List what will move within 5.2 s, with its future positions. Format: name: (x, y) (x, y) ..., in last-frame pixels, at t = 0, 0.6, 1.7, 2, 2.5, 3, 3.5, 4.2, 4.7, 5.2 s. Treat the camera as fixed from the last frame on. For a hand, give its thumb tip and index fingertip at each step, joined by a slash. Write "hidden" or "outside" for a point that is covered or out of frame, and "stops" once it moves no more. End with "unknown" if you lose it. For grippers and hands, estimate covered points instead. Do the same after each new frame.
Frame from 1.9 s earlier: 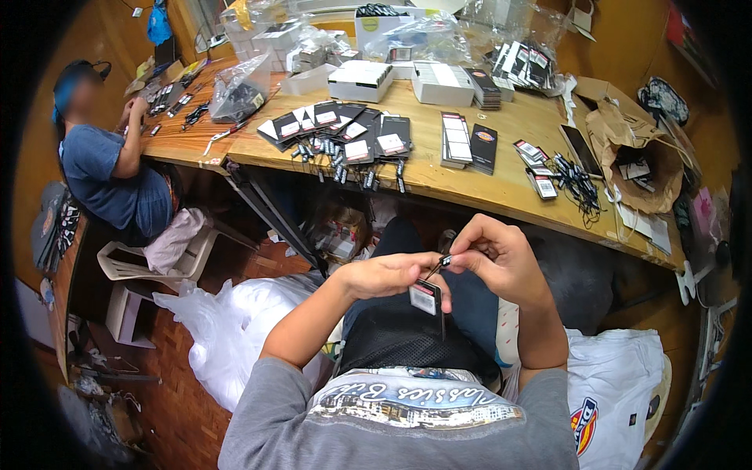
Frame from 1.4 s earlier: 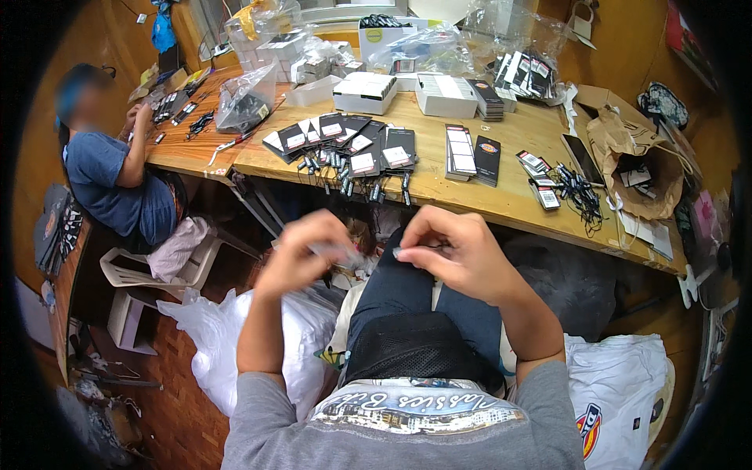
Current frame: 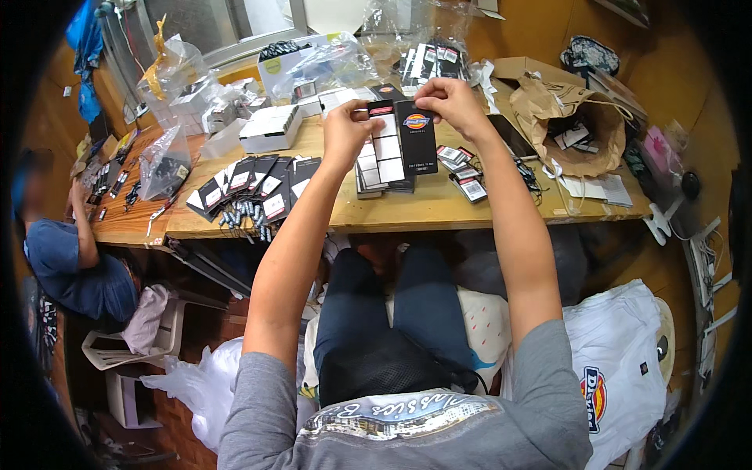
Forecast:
black Dickies hang tag: (417, 137) (406, 152) (430, 186) (437, 193) (446, 199) (423, 261) (391, 300) (352, 313) (364, 313) (375, 278)
small barcode tag: (451, 155) (446, 154) (427, 167) (438, 176) (450, 177) (425, 244) (396, 282) (353, 294) (365, 296) (371, 259)
black cord with plastic seal: hidden hidden (506, 151) (518, 105) (455, 140) (444, 201) (422, 231) (391, 269) (401, 256) (395, 263)
left hand: (381, 122)/(371, 105) (395, 129)/(390, 125) (411, 158)/(408, 155) (427, 164)/(425, 157) (436, 164)/(433, 155) (414, 232)/(413, 222) (387, 269)/(389, 256) (341, 283)/(343, 271) (354, 286)/(355, 276) (360, 252)/(364, 245)
right hand: (419, 102)/(418, 99) (442, 146)/(457, 140) (506, 149)/(513, 144) (514, 94)/(512, 91) (475, 138)/(469, 134) (536, 150)/(531, 147) (411, 260)/(393, 245) (428, 273)/(424, 272) (492, 224)/(494, 219) (411, 261)/(419, 255)

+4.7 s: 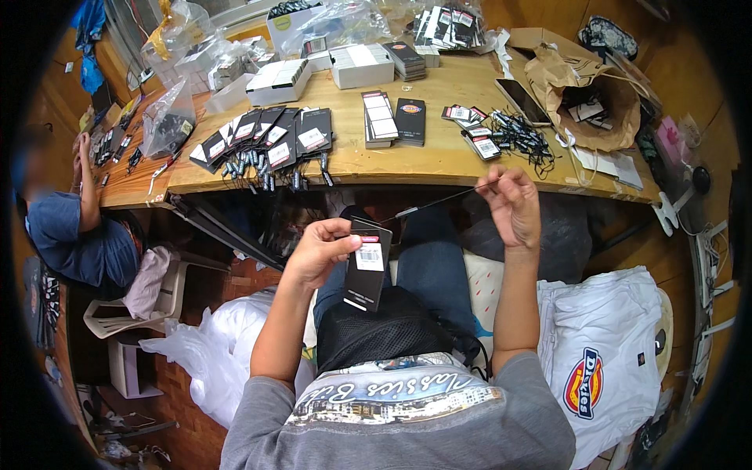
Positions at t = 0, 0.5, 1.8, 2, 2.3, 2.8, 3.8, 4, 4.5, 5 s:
black Dickies hang tag: (367, 269) (382, 231) (373, 214) (365, 216) (365, 217) (373, 213) (403, 211) (401, 216) (401, 219) (393, 218)
long white label card: hidden hidden hidden hidden hidden hidden hidden (372, 242) (391, 226) (385, 258)
small barcode tag: (369, 253) (376, 213) (395, 204) (392, 207) (393, 207) (392, 206) (410, 209) (409, 208) (408, 213) (398, 214)
left hand: (358, 242)/(359, 232) (365, 206)/(370, 200) (386, 216)/(377, 204) (386, 218)/(378, 207) (385, 215)/(376, 205) (379, 221)/(378, 202) (380, 235)/(399, 213) (372, 217)/(378, 202) (386, 230)/(387, 219) (386, 222)/(389, 210)
right hand: (503, 183)/(505, 179) (418, 216)/(427, 210) (405, 210)/(412, 206) (404, 211)/(409, 210) (405, 208)/(412, 206) (405, 206)/(411, 206) (413, 217)/(418, 215) (412, 217)/(418, 214) (406, 226)/(418, 225) (401, 225)/(410, 222)

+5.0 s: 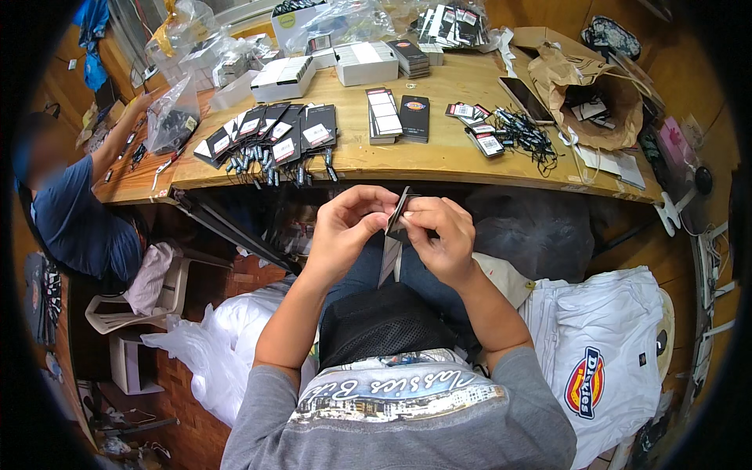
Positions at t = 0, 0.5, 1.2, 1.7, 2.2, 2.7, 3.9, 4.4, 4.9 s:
black Dickies hang tag: (397, 214) (388, 220) (399, 238) (389, 248) (382, 259) (375, 263) (319, 126) stops
long white label card: (389, 253) (374, 239) (375, 241) hidden hidden hidden hidden hidden hidden
black cord with plastic seal: hidden hidden (426, 219) (417, 221) (416, 226) (399, 239) (332, 171) stops
black Dickies hang tag: (415, 119) (415, 119) (415, 119) (415, 119) (415, 119) (415, 119) (415, 119) (413, 112) (439, 83)
long white label card: (383, 113) (383, 113) (383, 113) (383, 113) (383, 113) (383, 113) (383, 113) (382, 103) (410, 88)
left hand: (390, 218)/(393, 205) (364, 198)/(363, 199) (380, 210)/(393, 202) (406, 223)/(397, 195) (411, 234)/(404, 193) (401, 259)/(399, 205) (325, 105)/(326, 91) (379, 103)/(366, 73) (404, 68)/(394, 52)
right hand: (405, 220)/(414, 217) (404, 222)/(404, 215) (428, 225)/(427, 211) (425, 226)/(424, 212) (423, 229)/(420, 219) (405, 246)/(404, 241) (419, 97)/(425, 86) (415, 105)/(425, 89) (438, 54)/(441, 53)

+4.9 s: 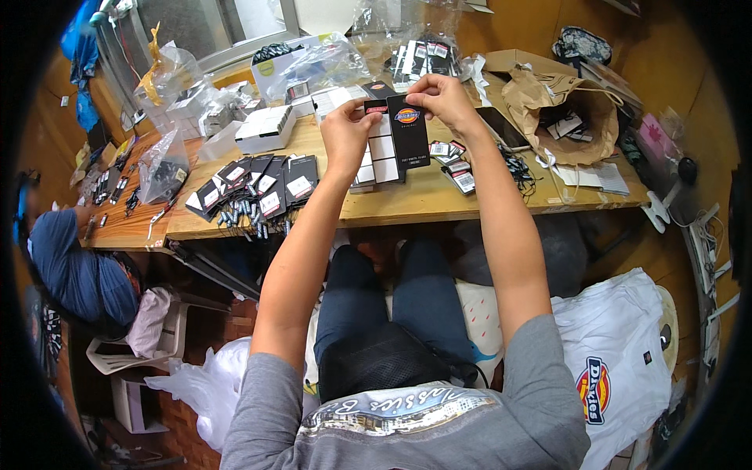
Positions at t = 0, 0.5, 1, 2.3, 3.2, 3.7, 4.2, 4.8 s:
black Dickies hang tag: (409, 132) (396, 152) (379, 180) (414, 234) (432, 250) (405, 305) (380, 271) (378, 272)
small barcode tag: (442, 149) (442, 149) (443, 129) (406, 215) (448, 222) (418, 289) (391, 265) (396, 259)
black cord with plastic seal: hidden hidden hidden (502, 89) (520, 115) (442, 255) (425, 285) hidden
left hand: (377, 115)/(367, 99) (392, 138)/(388, 133) (373, 166)/(369, 167) (386, 204)/(384, 200) (437, 207)/(434, 208) (413, 279)/(411, 276) (387, 256)/(371, 253) (387, 269)/(383, 261)
right hand: (409, 98)/(412, 96) (430, 131)/(434, 129) (445, 129)/(451, 128) (502, 92)/(500, 88) (529, 112)/(516, 100) (516, 202)/(501, 197) (418, 255)/(416, 251) (401, 265)/(407, 265)

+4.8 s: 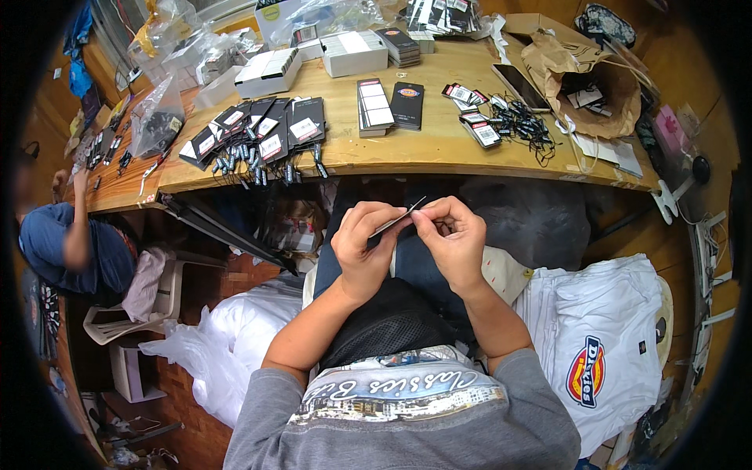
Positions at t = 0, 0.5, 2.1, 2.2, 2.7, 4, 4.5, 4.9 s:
black Dickies hang tag: (394, 221) (405, 211) (414, 229) (413, 229) (399, 233) (413, 250) (410, 247) (399, 267)
long white label card: hidden hidden (403, 232) (402, 233) (385, 241) (397, 260) hidden hidden
small barcode tag: (412, 208) (423, 206) (420, 216) (420, 216) (406, 216) hidden hidden (405, 261)
black cord with plastic seal: hidden hidden hidden hidden hidden (433, 220) (431, 223) (424, 235)
left hand: (400, 220)/(397, 210) (391, 218)/(394, 195) (401, 234)/(405, 226) (400, 233)/(404, 225) (400, 228)/(396, 221) (418, 225)/(406, 199) (423, 228)/(411, 202) (424, 236)/(416, 196)
right hand: (416, 216)/(421, 216) (430, 208)/(433, 207) (417, 236)/(427, 230) (416, 236)/(426, 231) (406, 234)/(412, 229) (446, 212)/(442, 208) (439, 215)/(437, 212) (430, 226)/(428, 224)

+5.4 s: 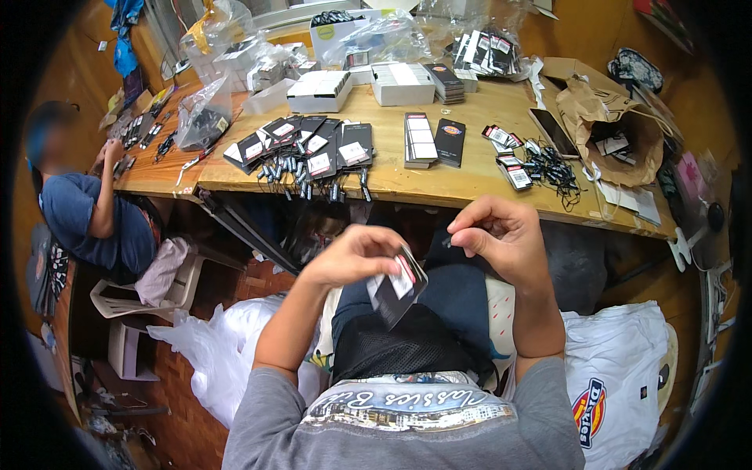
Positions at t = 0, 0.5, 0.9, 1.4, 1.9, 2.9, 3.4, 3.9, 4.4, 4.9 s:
black Dickies hang tag: (398, 288) (356, 137) stops
black Dickies hang tag: (449, 141) (449, 141) (446, 140) (476, 111) (460, 148) (478, 170) (492, 201) (505, 226) (448, 232) (425, 228)
long white label card: (419, 137) (419, 137) (420, 134) (451, 108) (451, 111) (465, 126) (485, 154) (507, 180) (440, 205) (421, 207)
small barcode tag: hidden hidden hidden (503, 136) (490, 134) (470, 157) (487, 186) (508, 212) (451, 223) (445, 225)
black cord with plastic seal: hidden hidden hidden hidden hidden (525, 159) (554, 102) (509, 157) (458, 216) hidden
left hand: (400, 269)/(405, 254) (328, 138)/(349, 132) (421, 143)/(407, 107) (443, 88)/(435, 79) (444, 125)/(440, 120) (455, 145)/(453, 141) (475, 170)/(475, 166) (498, 198)/(496, 194) (439, 217)/(438, 209) (436, 226)/(420, 205)
right hand: (455, 234)/(453, 226) (457, 135)/(457, 128) (453, 144)/(459, 120) (480, 83)/(480, 76) (493, 135)/(501, 129) (528, 160)/(528, 154) (558, 92)/(554, 86) (545, 115)/(535, 105) (468, 215)/(469, 209) (456, 229)/(461, 226)

